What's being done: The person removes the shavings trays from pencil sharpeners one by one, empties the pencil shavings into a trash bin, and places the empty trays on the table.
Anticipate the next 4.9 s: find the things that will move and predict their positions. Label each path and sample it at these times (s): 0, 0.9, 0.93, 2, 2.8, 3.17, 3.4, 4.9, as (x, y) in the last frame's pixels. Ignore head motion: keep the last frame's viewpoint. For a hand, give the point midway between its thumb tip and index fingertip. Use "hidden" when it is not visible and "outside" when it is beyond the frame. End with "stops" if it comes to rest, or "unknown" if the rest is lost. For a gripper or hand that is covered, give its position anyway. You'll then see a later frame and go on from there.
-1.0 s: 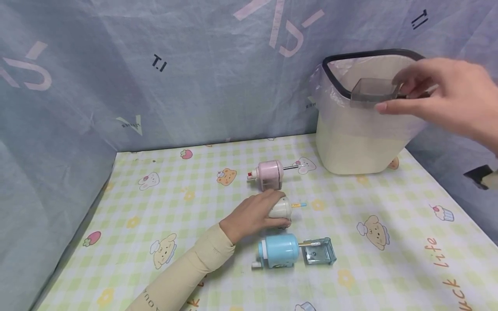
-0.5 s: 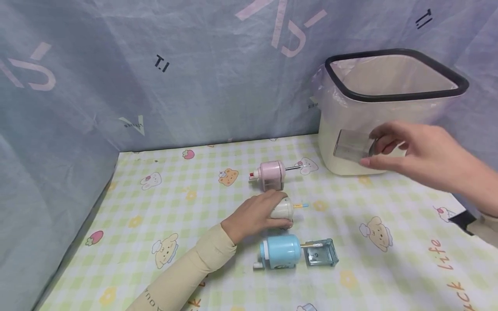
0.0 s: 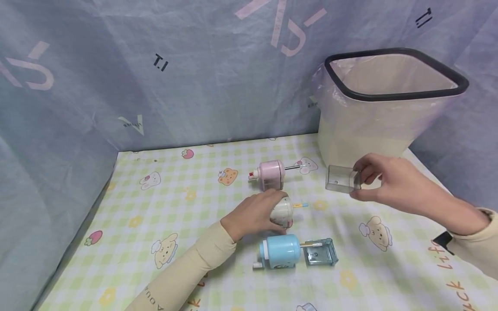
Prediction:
clear gray shavings tray: (342, 179) (324, 209) (323, 209) (307, 214) (311, 216) stops
left hand: (288, 217) (283, 213) (283, 213) (284, 212) (282, 186) (273, 167) (280, 168) (276, 168)
right hand: (353, 184) (333, 215) (332, 215) (317, 220) (329, 198) (323, 182) (314, 182) (322, 183)

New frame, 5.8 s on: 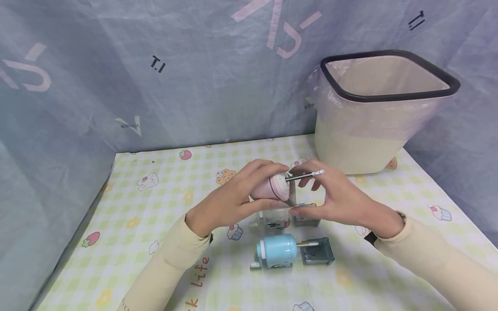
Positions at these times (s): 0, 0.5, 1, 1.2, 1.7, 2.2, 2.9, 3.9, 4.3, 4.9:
pink pencil sharpener: (270, 188) (272, 196) (269, 195) (260, 192) (256, 188) (253, 178) (263, 177) (270, 182) stops
clear pinkish shavings tray: (290, 194) (294, 199) (291, 198) (289, 193) (289, 190) (300, 186) (312, 182) (313, 183) (310, 183) (307, 182)
left hand: (284, 188) (288, 197) (283, 195) (275, 193) (268, 187) (266, 175) (276, 175) (283, 182) stops
right hand: (292, 193) (288, 203) (288, 201) (295, 196) (299, 195) (310, 190) (322, 186) (322, 188) (319, 188) (316, 187)

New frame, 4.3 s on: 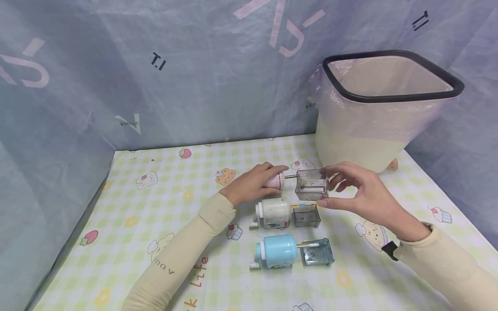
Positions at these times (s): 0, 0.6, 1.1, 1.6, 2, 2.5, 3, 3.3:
clear pinkish shavings tray: (311, 184) (308, 182) (312, 175) (327, 146) (361, 89) (385, 46) stops
right hand: (321, 189) (317, 188) (321, 178) (338, 151) (371, 98) (398, 52) (392, 49) (386, 51)

